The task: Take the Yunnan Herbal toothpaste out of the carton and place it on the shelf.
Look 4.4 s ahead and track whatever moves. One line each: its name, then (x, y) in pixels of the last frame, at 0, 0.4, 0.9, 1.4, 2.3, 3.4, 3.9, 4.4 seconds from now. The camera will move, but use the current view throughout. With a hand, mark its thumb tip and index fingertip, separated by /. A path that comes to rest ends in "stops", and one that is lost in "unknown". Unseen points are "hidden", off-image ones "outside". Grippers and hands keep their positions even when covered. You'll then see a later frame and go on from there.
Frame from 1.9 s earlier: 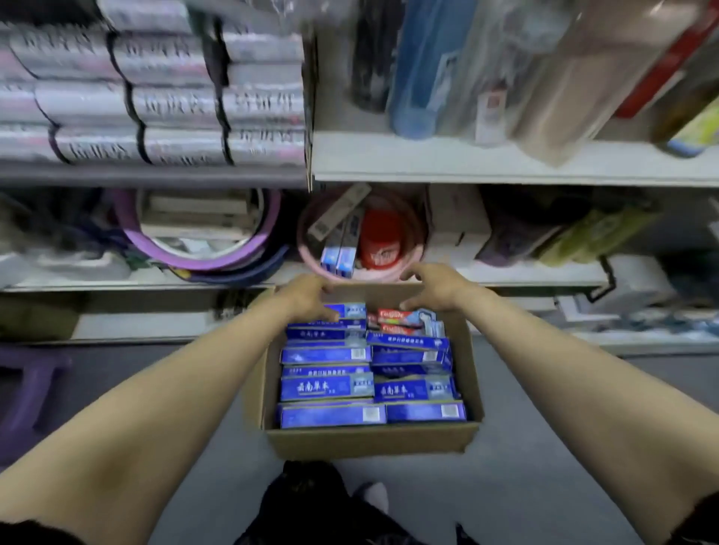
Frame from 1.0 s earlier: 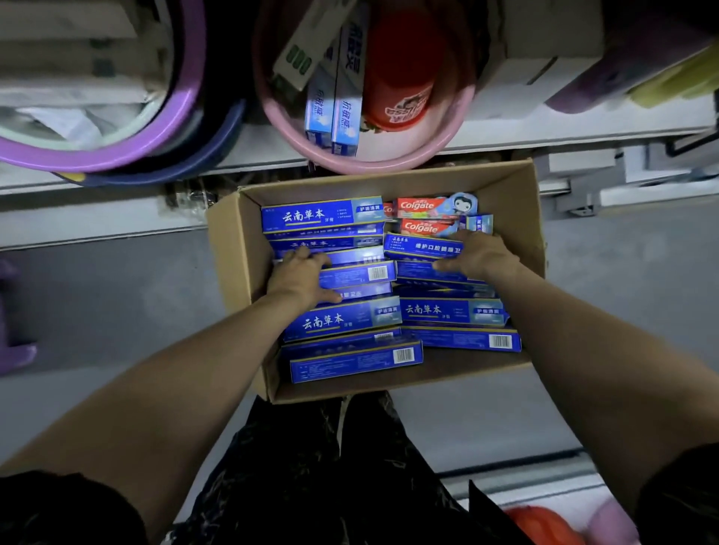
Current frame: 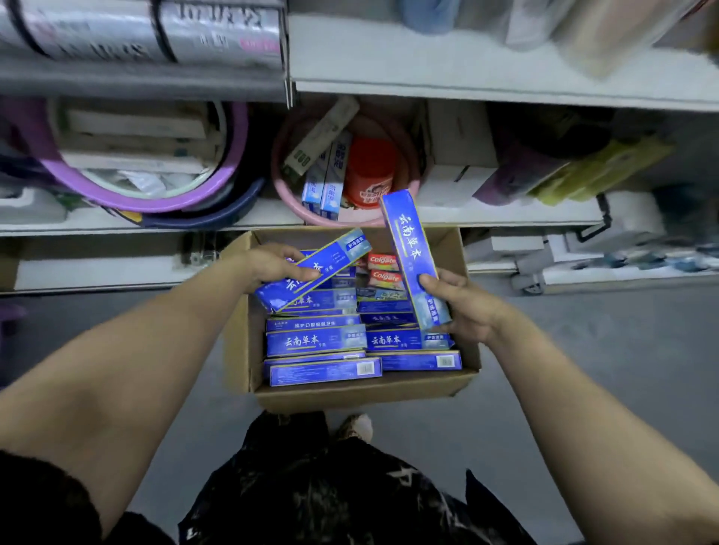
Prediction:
blue Yunnan Herbal toothpaste box: (315, 271) (279, 215) outside hidden hidden hidden hidden hidden
blue Yunnan Herbal toothpaste box: (415, 258) (439, 182) hidden hidden hidden hidden hidden hidden
left hand: (315, 279)/(309, 270) (279, 223)/(271, 212) outside unknown
right hand: (417, 284)/(410, 280) (415, 245)/(392, 204) (254, 30)/outside unknown

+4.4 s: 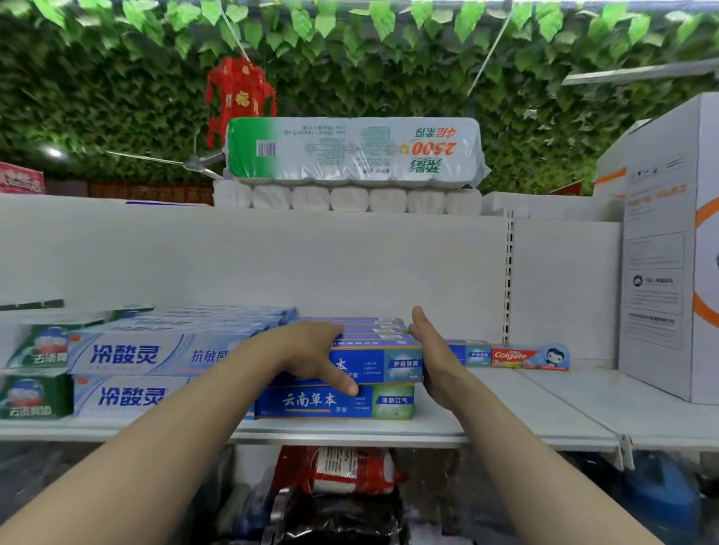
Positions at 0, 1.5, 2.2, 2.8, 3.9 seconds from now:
left hand: (359, 390)/(346, 335) (349, 363)/(335, 318) (346, 362)/(336, 316) (368, 349)/(348, 320) (366, 365)/(350, 324)
right hand: (413, 310)/(393, 331) (393, 297)/(398, 313) (403, 280)/(396, 303) (391, 286)/(385, 306) (415, 340)/(425, 302)

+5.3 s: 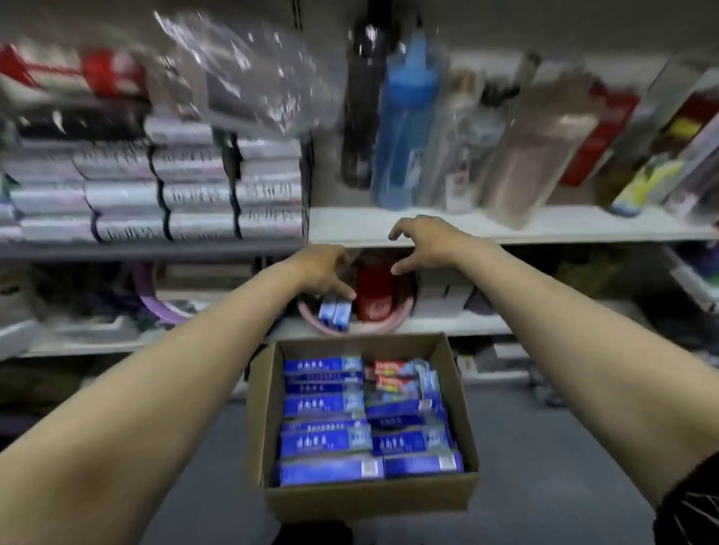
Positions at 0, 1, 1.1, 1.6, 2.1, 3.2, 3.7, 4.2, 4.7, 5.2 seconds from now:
blue Yunnan Herbal toothpaste box: (326, 439) (327, 438) (327, 438) (325, 438) (340, 442) (277, 307) (75, 57) outside outside outside
blue Yunnan Herbal toothpaste box: (404, 409) (395, 400) (395, 404) (389, 381) (383, 374) (361, 226) outside outside outside outside
left hand: (356, 297)/(344, 266) (329, 428)/(319, 433) (330, 426)/(317, 433) (334, 428)/(321, 430) (335, 442)/(324, 432) (273, 316)/(261, 297) (96, 94)/(85, 59) outside outside outside
right hand: (390, 273)/(393, 237) (407, 419)/(420, 402) (411, 415)/(423, 404) (409, 401)/(411, 406) (392, 409)/(393, 409) (360, 278)/(368, 254) outside outside outside outside

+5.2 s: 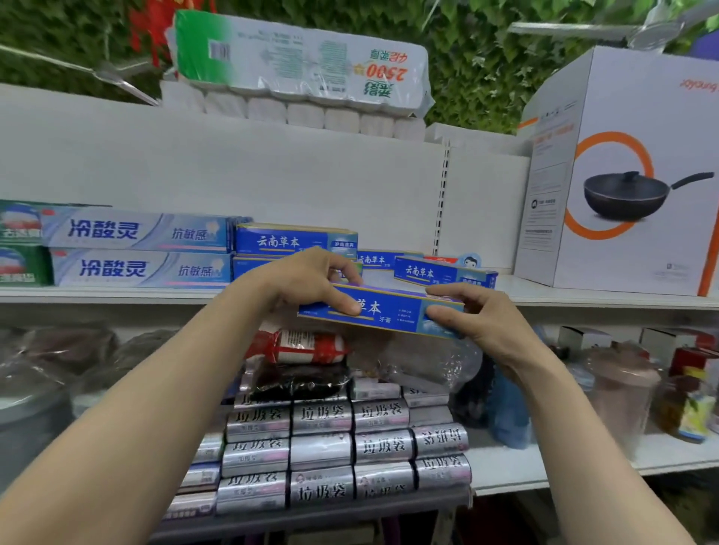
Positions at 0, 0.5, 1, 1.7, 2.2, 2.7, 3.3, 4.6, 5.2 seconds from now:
blue Yunnan Herbal toothpaste box: (380, 309) (329, 232) (305, 246) (299, 245) (299, 245) (299, 245) (299, 245) (299, 245) hidden
blue Yunnan Herbal toothpaste box: (444, 274) (444, 274) (444, 274) (458, 274) (481, 278) (445, 274) (409, 263) (479, 285) hidden
left hand: (361, 313)/(360, 288) (302, 232)/(295, 210) (286, 248)/(281, 226) (429, 258)/(418, 230) (460, 280)/(440, 259) (414, 282)/(409, 261) (380, 268)/(379, 251) (581, 487)/(534, 447) outside
right hand: (430, 313)/(429, 296) (359, 232)/(368, 220) (346, 241)/(354, 231) (475, 268)/(484, 258) (494, 281)/(482, 272) (459, 281)/(455, 264) (422, 270)/(422, 253) (617, 474)/(586, 428) outside

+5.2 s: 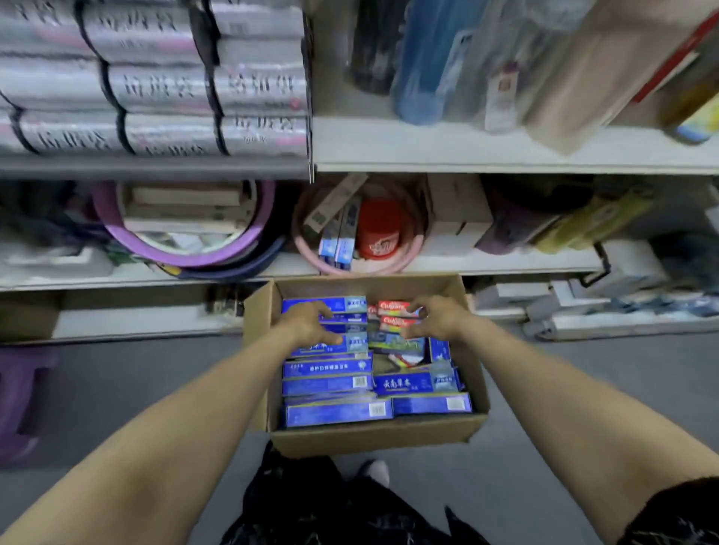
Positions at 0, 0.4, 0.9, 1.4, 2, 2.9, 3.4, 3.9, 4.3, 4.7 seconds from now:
blue Yunnan Herbal toothpaste box: (325, 305) (325, 305) (325, 305) (325, 302) (330, 307) (338, 342) (341, 320) (329, 122) outside hidden
blue Yunnan Herbal toothpaste box: (416, 382) (416, 382) (414, 381) (416, 332) (402, 321) (408, 325) (431, 302) (502, 117) hidden hidden
left hand: (342, 342)/(328, 317) (340, 378)/(323, 357) (332, 366)/(319, 349) (329, 321)/(317, 297) (327, 309)/(297, 296) (342, 352)/(320, 336) (340, 336)/(334, 319) (329, 150)/(315, 116) outside unknown
right hand: (401, 336)/(411, 312) (412, 377)/(425, 359) (413, 385)/(431, 370) (422, 355)/(421, 352) (403, 347)/(400, 345) (405, 356)/(402, 349) (422, 345)/(419, 330) (435, 213)/(435, 174) outside unknown

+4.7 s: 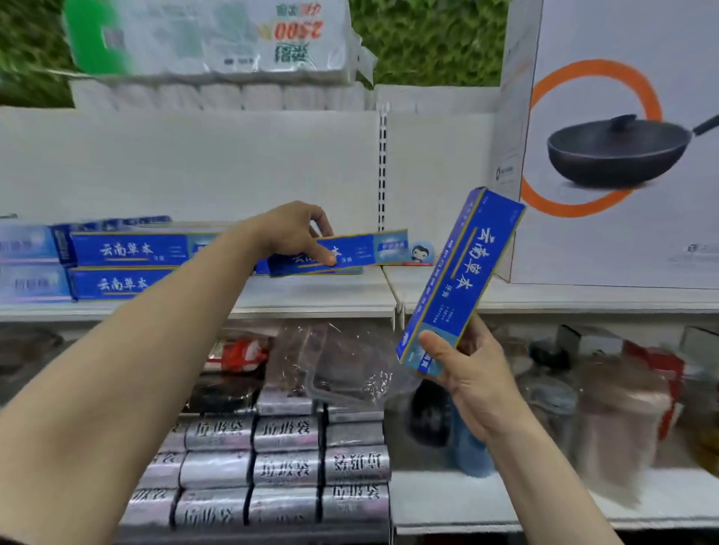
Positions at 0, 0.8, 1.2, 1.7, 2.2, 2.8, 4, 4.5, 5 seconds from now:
blue Yunnan Herbal toothpaste box: (339, 252) (305, 263) (305, 263) hidden hidden hidden hidden hidden hidden
blue Yunnan Herbal toothpaste box: (462, 281) (390, 251) (310, 274) (311, 270) (313, 264) (314, 267) hidden hidden hidden
left hand: (333, 266)/(327, 243) (321, 234)/(310, 197) (309, 204)/(304, 184) (303, 281)/(298, 253) (301, 269)/(291, 248) (404, 311)/(377, 272) outside outside outside
right hand: (423, 340)/(428, 309) (370, 314)/(390, 287) (357, 282)/(360, 257) (342, 282)/(355, 254) (343, 272)/(359, 247) (448, 311)/(455, 261) outside outside outside

